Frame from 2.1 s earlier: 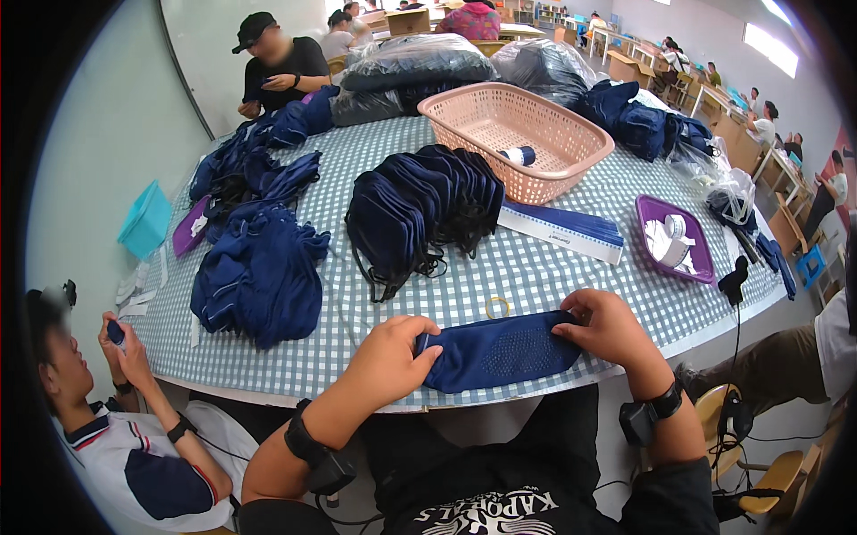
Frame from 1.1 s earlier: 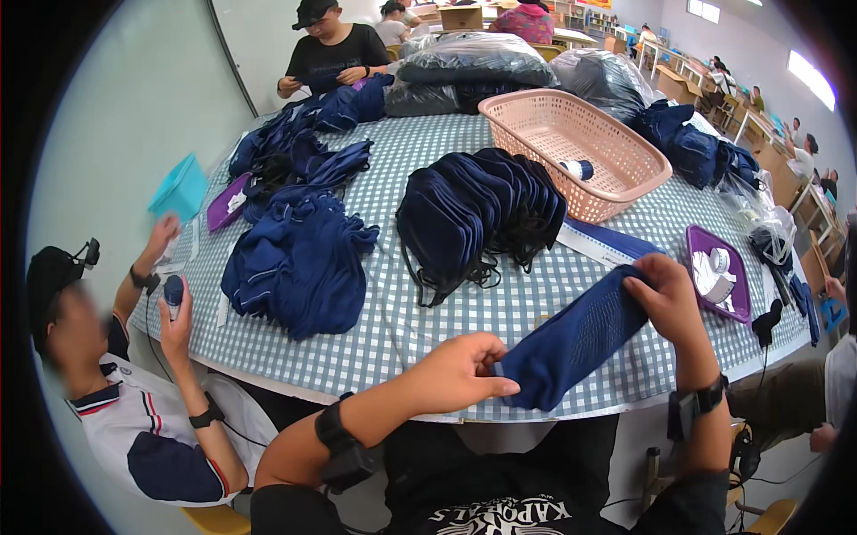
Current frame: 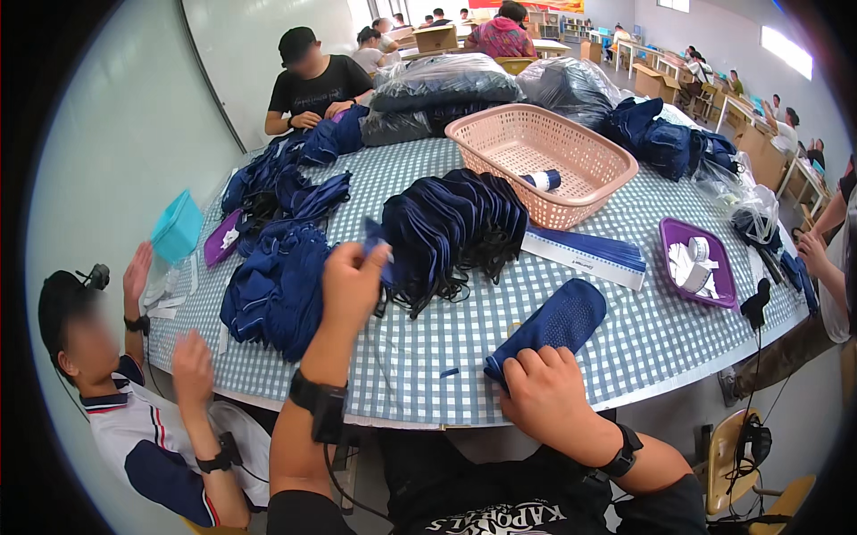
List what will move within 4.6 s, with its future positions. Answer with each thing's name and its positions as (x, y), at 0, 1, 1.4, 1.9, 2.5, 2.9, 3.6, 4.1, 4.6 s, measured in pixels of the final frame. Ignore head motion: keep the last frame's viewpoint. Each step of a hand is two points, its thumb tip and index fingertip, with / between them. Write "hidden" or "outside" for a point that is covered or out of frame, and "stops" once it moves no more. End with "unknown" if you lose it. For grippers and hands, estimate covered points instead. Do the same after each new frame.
navy socks with grip dots: (552, 330) (589, 319) (595, 328) stops
navy eye mask with black straps: (378, 254) (506, 349) (511, 346) (502, 347) (508, 351) (510, 351) (506, 348) stops
left hand: (387, 248)/(375, 262) (482, 410)/(473, 367) (460, 404)/(480, 393) (475, 361)/(489, 353) (496, 336)/(493, 317) (497, 350)/(501, 337) (487, 400)/(504, 365) (478, 422)/(500, 385) (479, 401)/(494, 386)
right hand: (507, 389)/(518, 381) (581, 381)/(583, 358) (522, 420)/(513, 399) (510, 419)/(508, 404) (522, 422)/(518, 406) (523, 422)/(514, 405) (516, 419)/(511, 400) (508, 412)/(509, 397) (507, 414)/(509, 402)

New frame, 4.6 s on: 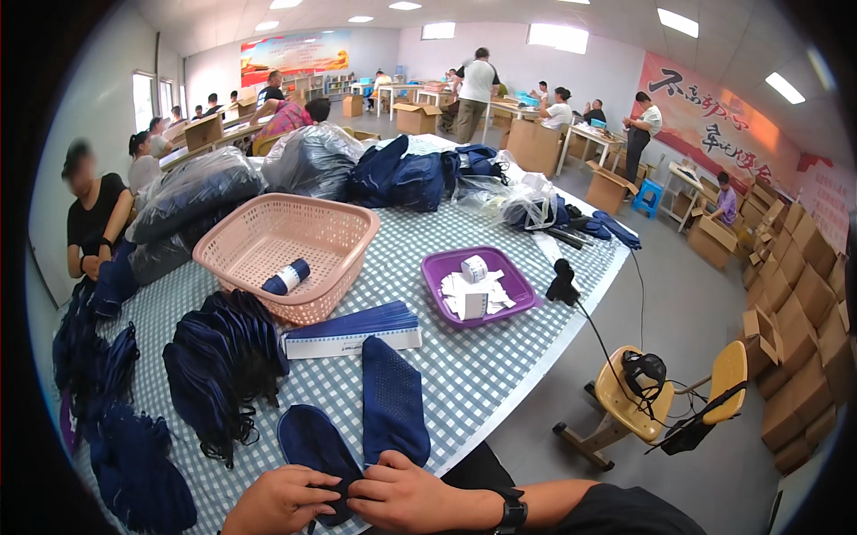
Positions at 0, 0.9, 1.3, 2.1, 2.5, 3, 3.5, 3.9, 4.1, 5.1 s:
left hand: (333, 516)/(336, 498) (317, 496)/(321, 490) (316, 494)/(331, 488) (300, 477)/(316, 462) (302, 478)/(319, 463) (304, 490)/(321, 472) (304, 484)/(321, 470) (305, 476)/(309, 464) (308, 480)/(313, 472) (343, 492)/(339, 472)
right hand: (362, 518)/(354, 508) (353, 515)/(340, 496) (355, 518)/(343, 503) (357, 517)/(350, 508) (357, 517)/(350, 510) (357, 518)/(350, 510) (358, 519)/(350, 509) (354, 515)/(333, 497) (358, 516)/(329, 500) (369, 503)/(340, 489)

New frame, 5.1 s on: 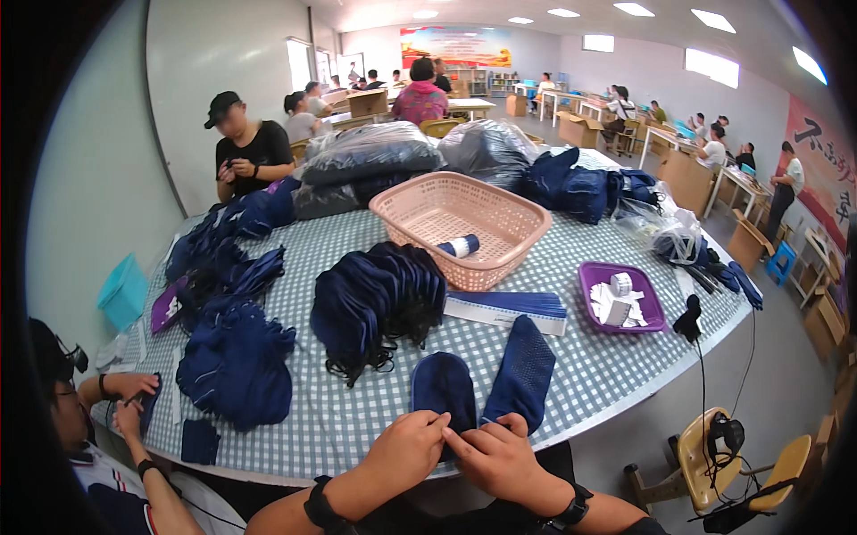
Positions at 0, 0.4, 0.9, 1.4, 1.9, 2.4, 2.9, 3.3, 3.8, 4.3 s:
navy socks with grip dots: (522, 376) (522, 376) (520, 377) (520, 375) (524, 372) (522, 373) (522, 371) (523, 368) (512, 352) (466, 394)
navy eye mask with black straps: (443, 403) (441, 408) (447, 406) (455, 405) (454, 405) (453, 401) (452, 401) (453, 403) (446, 405) (425, 404)
left hand: (444, 438)/(450, 419) (441, 459)/(448, 437) (432, 462)/(450, 449) (433, 474)/(455, 453) (439, 475)/(456, 456) (442, 477)/(456, 456) (442, 480)/(455, 458) (438, 474)/(453, 456) (436, 472)/(448, 456) (434, 484)/(444, 469)
right hand: (462, 454)/(447, 433) (465, 457)/(450, 439) (495, 449)/(497, 414) (503, 438)/(501, 422) (506, 440)/(491, 418) (508, 441)/(500, 418) (511, 435)/(504, 411) (511, 423)/(506, 400) (492, 393)/(498, 377) (464, 468)/(453, 448)

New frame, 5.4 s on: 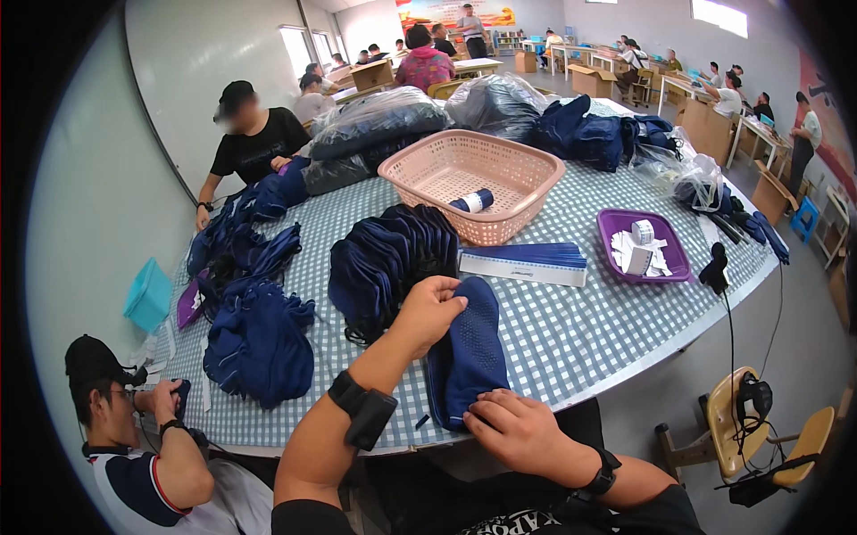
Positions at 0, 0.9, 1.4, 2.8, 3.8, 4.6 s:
navy socks with grip dots: (474, 352) (458, 352) (459, 360) stops
left hand: (466, 300)/(464, 288) (459, 437)/(462, 407) (449, 411)/(449, 409) (457, 405)/(452, 398) (457, 413)/(453, 392) (448, 386)/(437, 386)
right hand: (481, 433)/(473, 415) (483, 427)/(472, 411) (475, 412)/(477, 404) (492, 396)/(503, 394) (489, 405)/(492, 387) (487, 374)/(496, 369)

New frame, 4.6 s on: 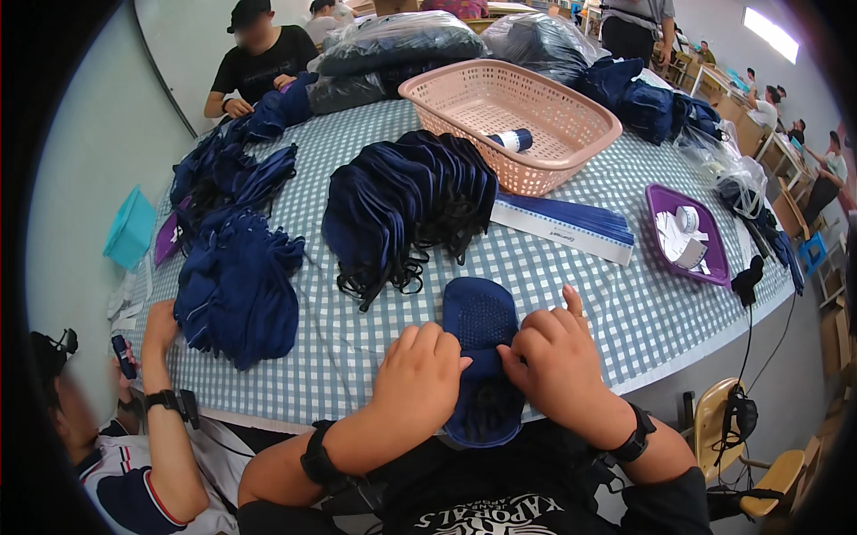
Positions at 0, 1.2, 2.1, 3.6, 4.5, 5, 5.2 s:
navy socks with grip dots: (481, 337) (478, 301) (474, 302) (475, 286) (463, 277) (480, 277) (458, 285)
left hand: (461, 359)/(449, 358) (454, 325)/(454, 321) (451, 306)/(445, 304) (471, 290)/(457, 280) (456, 289)/(455, 268) (466, 292)/(468, 262) (459, 303)/(458, 267)
right hand: (509, 350)/(522, 347) (497, 302)/(512, 302) (494, 293)/(514, 299) (486, 280)/(490, 273) (470, 296)/(470, 257) (492, 296)/(479, 258) (476, 302)/(470, 270)

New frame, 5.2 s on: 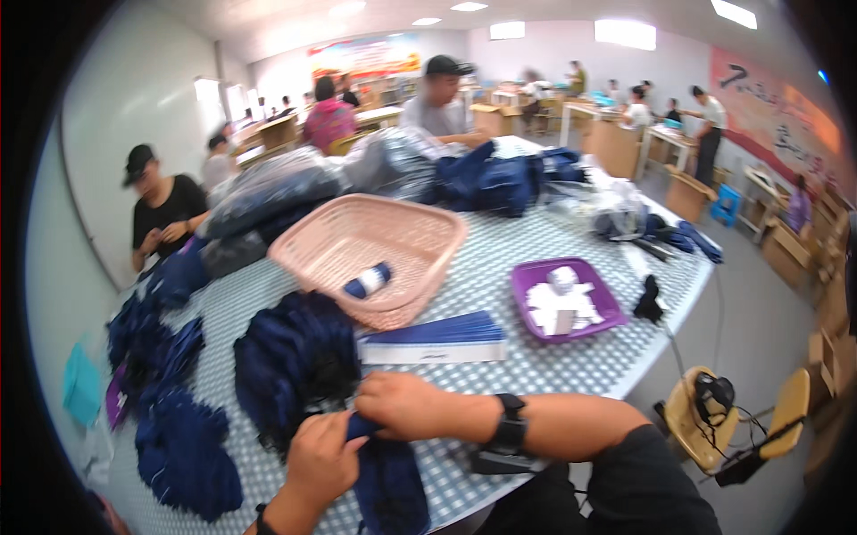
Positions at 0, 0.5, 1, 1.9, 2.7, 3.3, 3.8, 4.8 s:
navy socks with grip dots: (359, 425) (359, 428) (356, 434) (365, 437) (366, 444) (364, 441) (349, 417) (368, 454)
left hand: (364, 441)/(351, 413) (356, 444)/(371, 433) (349, 448)/(359, 438) (337, 448)/(357, 426) (356, 458)/(368, 448) (356, 454)/(360, 442) (332, 429)/(335, 408) (359, 461)/(356, 443)
right hand: (383, 433)/(367, 409) (375, 441)/(369, 422) (373, 456)/(372, 434) (380, 456)/(373, 428) (377, 475)/(379, 463) (370, 473)/(382, 465) (368, 397)/(383, 406) (391, 427)/(384, 406)

